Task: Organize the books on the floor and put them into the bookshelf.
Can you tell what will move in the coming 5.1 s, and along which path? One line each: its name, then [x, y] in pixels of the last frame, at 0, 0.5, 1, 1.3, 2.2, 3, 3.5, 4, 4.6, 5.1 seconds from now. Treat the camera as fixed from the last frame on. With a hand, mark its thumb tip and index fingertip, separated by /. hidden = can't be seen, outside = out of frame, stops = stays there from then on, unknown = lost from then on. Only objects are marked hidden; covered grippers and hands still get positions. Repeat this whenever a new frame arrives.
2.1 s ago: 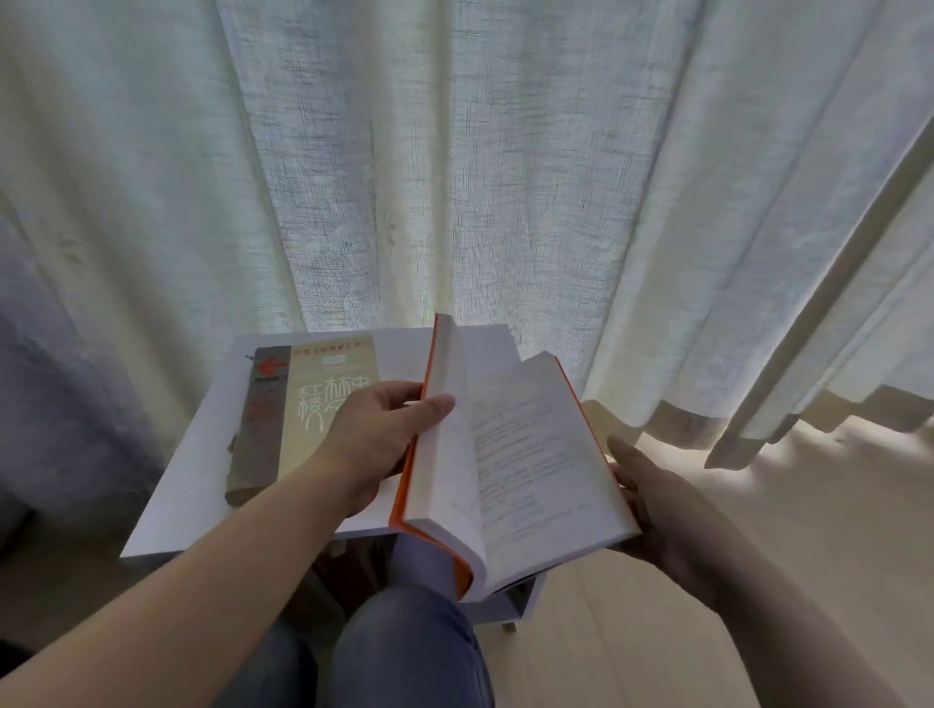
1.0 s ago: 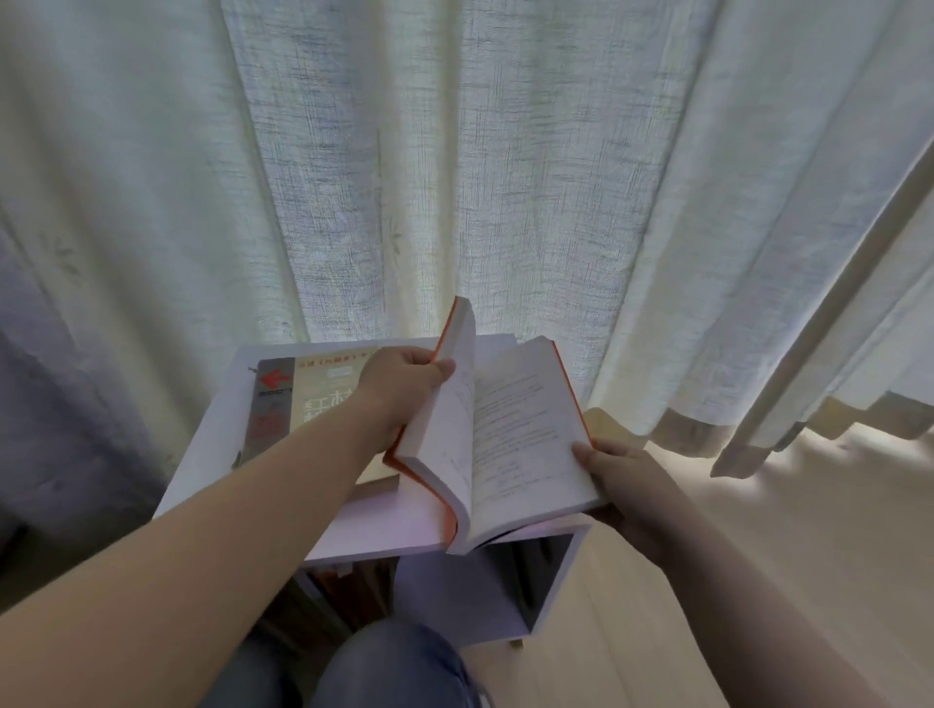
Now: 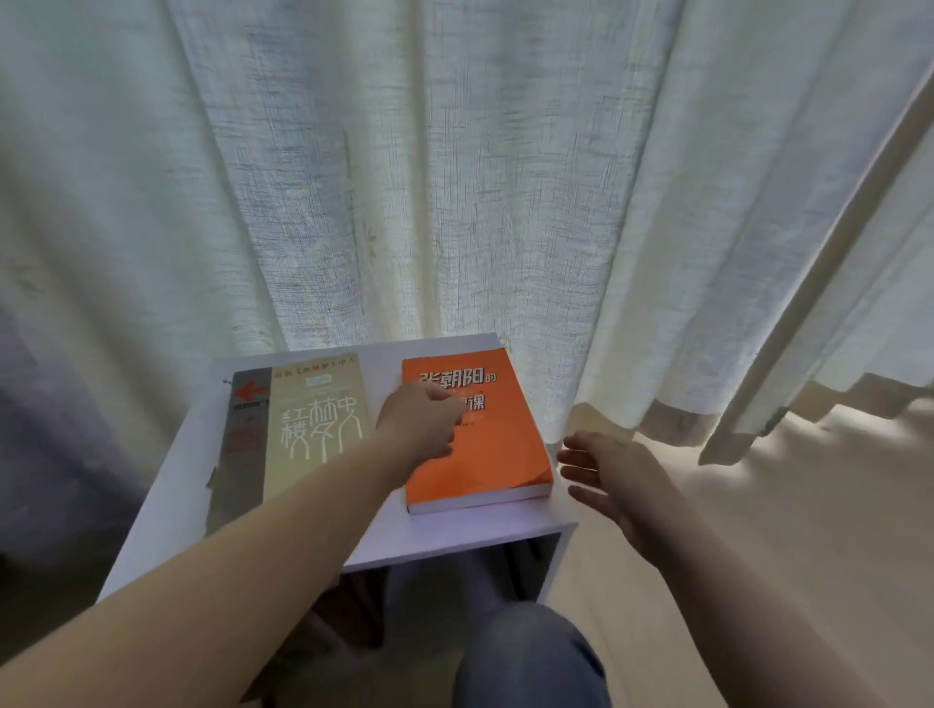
orange paperback book: [476, 428] [485, 402] stops
brown illustrated book: hidden outside outside [334, 668] [338, 655] [347, 675] outside outside [272, 637] [209, 595]
left hand: [459, 405]/[465, 410] [378, 576]/[390, 576] [362, 655]/[356, 617] [357, 642]/[335, 566] [344, 605]/[337, 608] [354, 647]/[354, 656] [371, 660]/[385, 652] [276, 543]/[313, 545] [361, 487]/[386, 495] [317, 444]/[356, 462]
right hand: [573, 437]/[559, 448] [491, 606]/[472, 593] [449, 658]/[435, 649] [432, 663]/[421, 652] [433, 675]/[421, 659] [452, 670]/[442, 656] [446, 650]/[472, 622] [454, 623]/[445, 616] [453, 436]/[469, 477] [376, 430]/[385, 462]

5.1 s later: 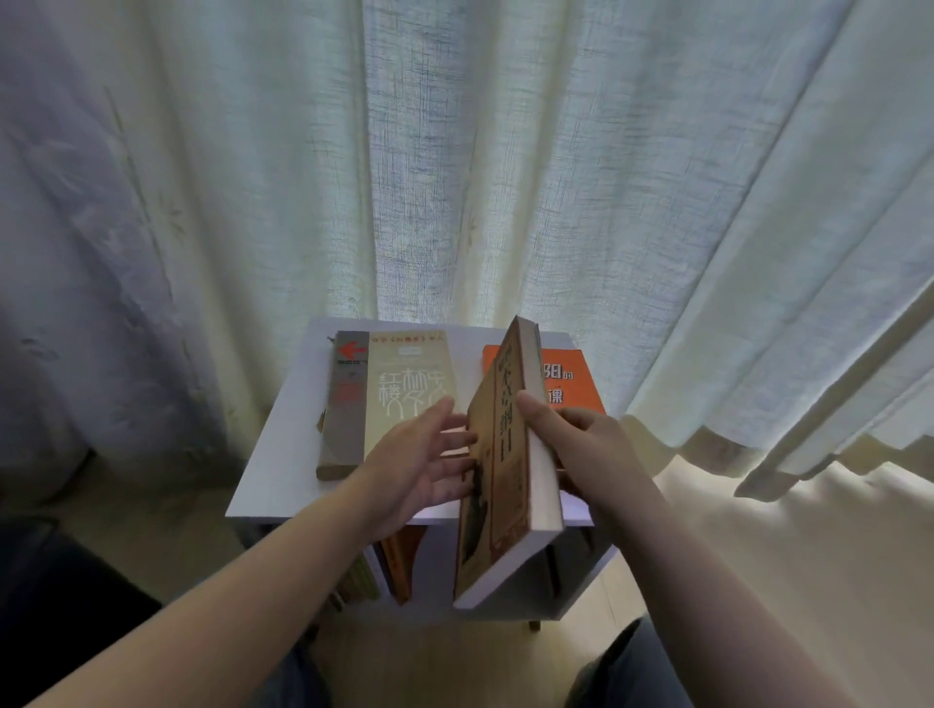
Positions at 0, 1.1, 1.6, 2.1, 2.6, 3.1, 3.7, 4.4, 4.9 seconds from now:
brown illustrated book: [506, 464] [453, 466] [574, 485] [590, 481] [591, 498] [557, 566] outside [453, 680] [456, 608]
left hand: [457, 397]/[479, 419] [368, 430]/[382, 398] [507, 423]/[513, 385] [581, 438]/[576, 420] [493, 467]/[499, 461] [438, 494]/[429, 472] [445, 550]/[435, 527] [422, 596]/[405, 611] [417, 552]/[407, 571]
right hand: [518, 392]/[515, 421] [558, 427]/[534, 441] [621, 435]/[586, 460] [655, 453]/[612, 481] [612, 476]/[599, 497] [590, 545]/[581, 535] [595, 678]/[576, 642] [500, 651]/[512, 615] [460, 654]/[473, 627]

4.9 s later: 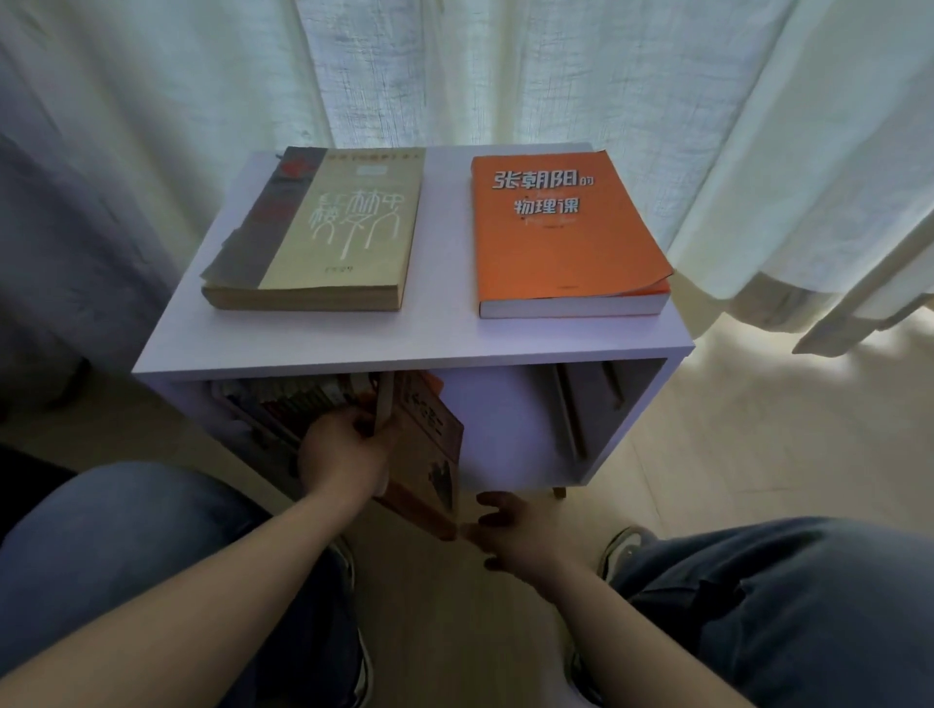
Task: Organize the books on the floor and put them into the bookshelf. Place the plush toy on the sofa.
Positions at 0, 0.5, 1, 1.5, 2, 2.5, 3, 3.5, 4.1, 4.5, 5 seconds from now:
brown illustrated book: [419, 453] [415, 426] [422, 408] [414, 404] [406, 403] [397, 422] [397, 422] hidden hidden hidden hidden
left hand: [399, 412]/[390, 433] [402, 402]/[395, 414] [402, 404]/[406, 410] [386, 395]/[388, 402] [378, 398]/[381, 409] [387, 432]/[394, 437] [465, 231]/[481, 238] outside unknown
right hand: [462, 517]/[479, 492] [442, 492]/[440, 497] [425, 451]/[424, 452] [423, 447]/[417, 440] [431, 453]/[421, 440] [467, 463]/[457, 457] [622, 268]/[611, 255] outside unknown

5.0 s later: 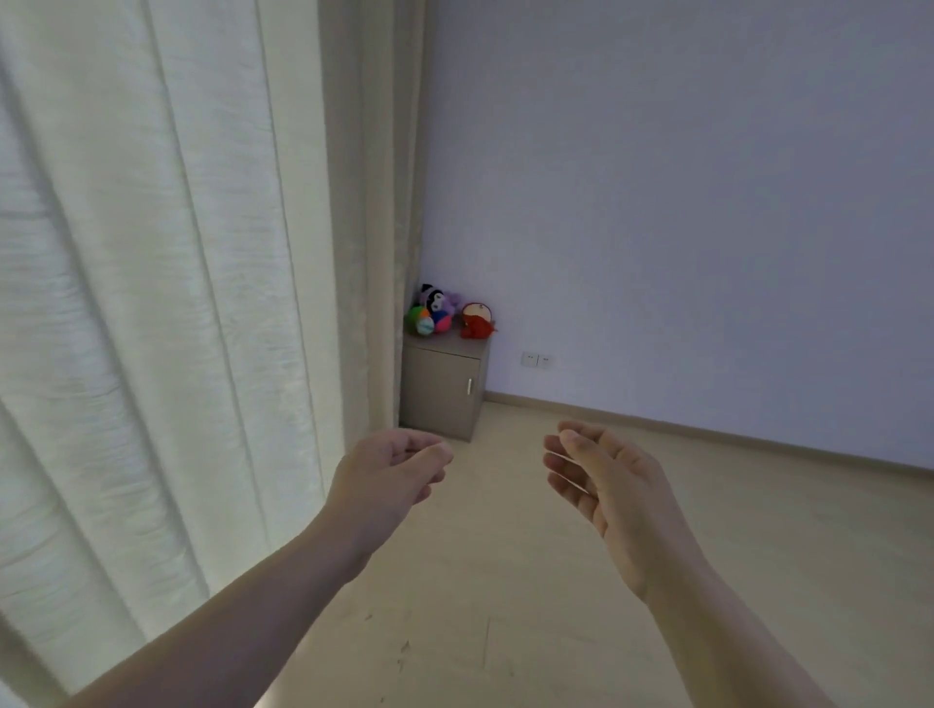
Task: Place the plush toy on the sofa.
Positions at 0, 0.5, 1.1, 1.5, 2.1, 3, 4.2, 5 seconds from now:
purple plush toy: [436, 304] [436, 304] [436, 304] [436, 304] [436, 304] [436, 304] [438, 305] [443, 256]
red dog plush toy: [476, 321] [476, 321] [476, 321] [476, 321] [476, 321] [476, 321] [477, 321] [483, 257]
left hand: [448, 443]/[451, 446] [477, 325]/[479, 326] [498, 268]/[495, 274] [480, 259]/[481, 260] [481, 244]/[481, 244] [464, 263]/[460, 261] [461, 294]/[453, 297] [457, 243]/[455, 243]
right hand: [566, 435]/[553, 429] [544, 322]/[537, 320] [535, 268]/[531, 267] [516, 251]/[514, 250] [514, 242]/[512, 244] [493, 263]/[493, 264] [478, 304]/[484, 312] [482, 247]/[485, 246]

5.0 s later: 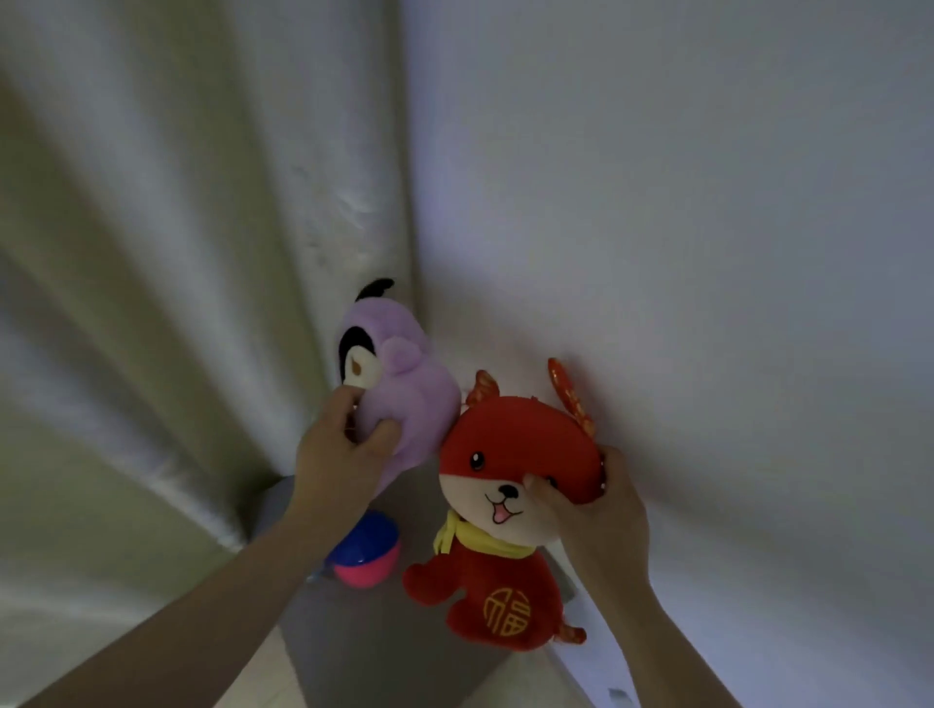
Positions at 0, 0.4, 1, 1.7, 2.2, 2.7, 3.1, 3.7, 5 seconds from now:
purple plush toy: [394, 387] [59, 458] hidden hidden hidden hidden hidden hidden hidden
red dog plush toy: [511, 518] [310, 507] hidden hidden hidden hidden hidden hidden hidden
left hand: [391, 419]/[378, 416] outside unknown
right hand: [528, 474]/[572, 442] [281, 433]/[359, 332] unknown

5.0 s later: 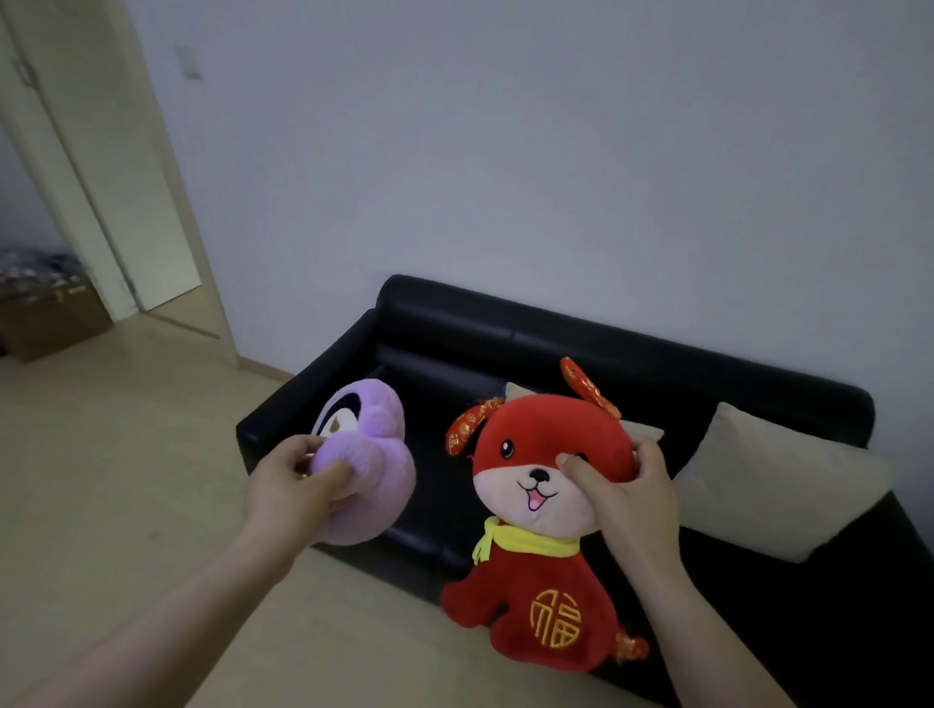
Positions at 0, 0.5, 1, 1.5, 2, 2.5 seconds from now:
purple plush toy: [360, 461] [336, 354] [357, 317] [374, 317] [391, 335] [393, 387]
red dog plush toy: [544, 528] [450, 403] [436, 359] [441, 347] [443, 355] [446, 383]
left hand: [345, 461]/[342, 450] [330, 366]/[325, 360] [355, 327]/[350, 325] [379, 330]/[374, 320] [390, 358]/[390, 347] [392, 408]/[397, 400]
right hand: [560, 454]/[605, 432] [462, 354]/[496, 344] [450, 327]/[476, 323] [448, 324]/[471, 331] [450, 348]/[466, 342] [451, 376]/[470, 371]

